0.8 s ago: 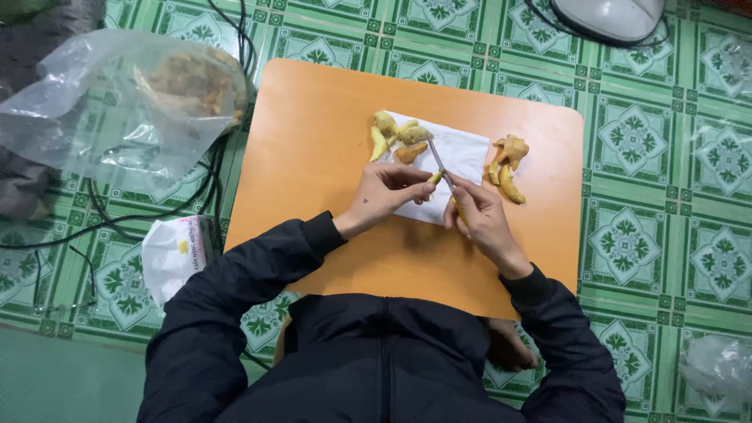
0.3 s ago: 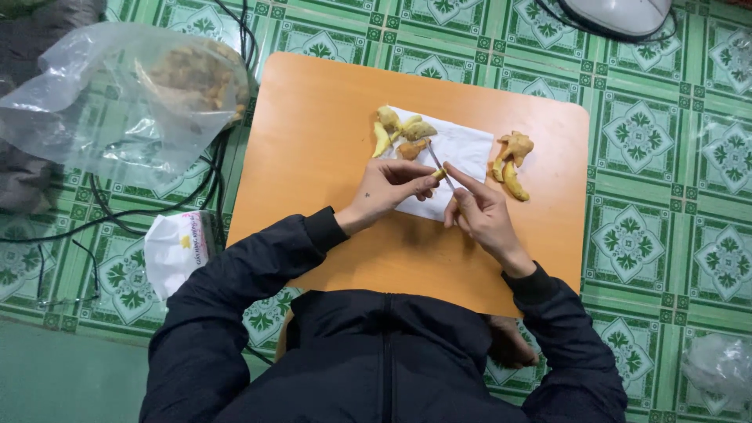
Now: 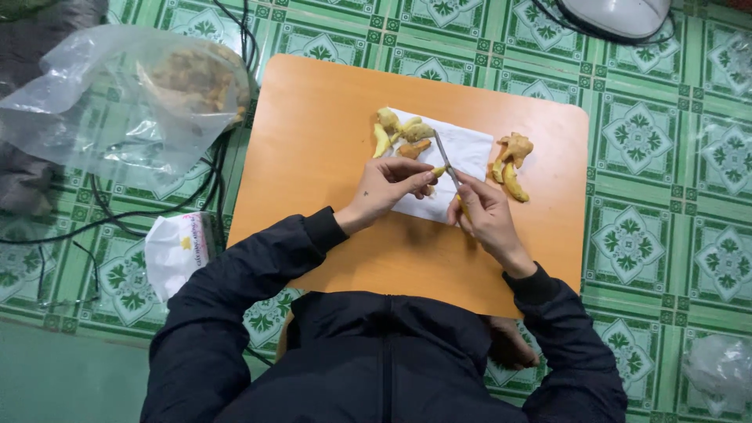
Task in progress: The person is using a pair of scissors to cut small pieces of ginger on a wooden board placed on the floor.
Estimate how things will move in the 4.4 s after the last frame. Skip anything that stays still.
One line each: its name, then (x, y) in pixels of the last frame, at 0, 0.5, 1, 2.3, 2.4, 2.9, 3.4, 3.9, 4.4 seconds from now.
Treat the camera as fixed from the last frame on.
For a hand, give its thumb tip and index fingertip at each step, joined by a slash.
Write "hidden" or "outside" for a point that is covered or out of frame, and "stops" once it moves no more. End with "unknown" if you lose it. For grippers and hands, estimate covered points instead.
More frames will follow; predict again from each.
small peeled ginger piece: (437, 172) (439, 175) (434, 167) (428, 175) (427, 175) (423, 171) stops
right hand: (464, 187)/(451, 166) (462, 184)/(449, 163) (454, 190)/(447, 160) (462, 187)/(449, 163) (465, 186)/(447, 164) (468, 186)/(443, 165) (468, 186)/(440, 168) (465, 189)/(437, 174) (472, 184)/(445, 167)

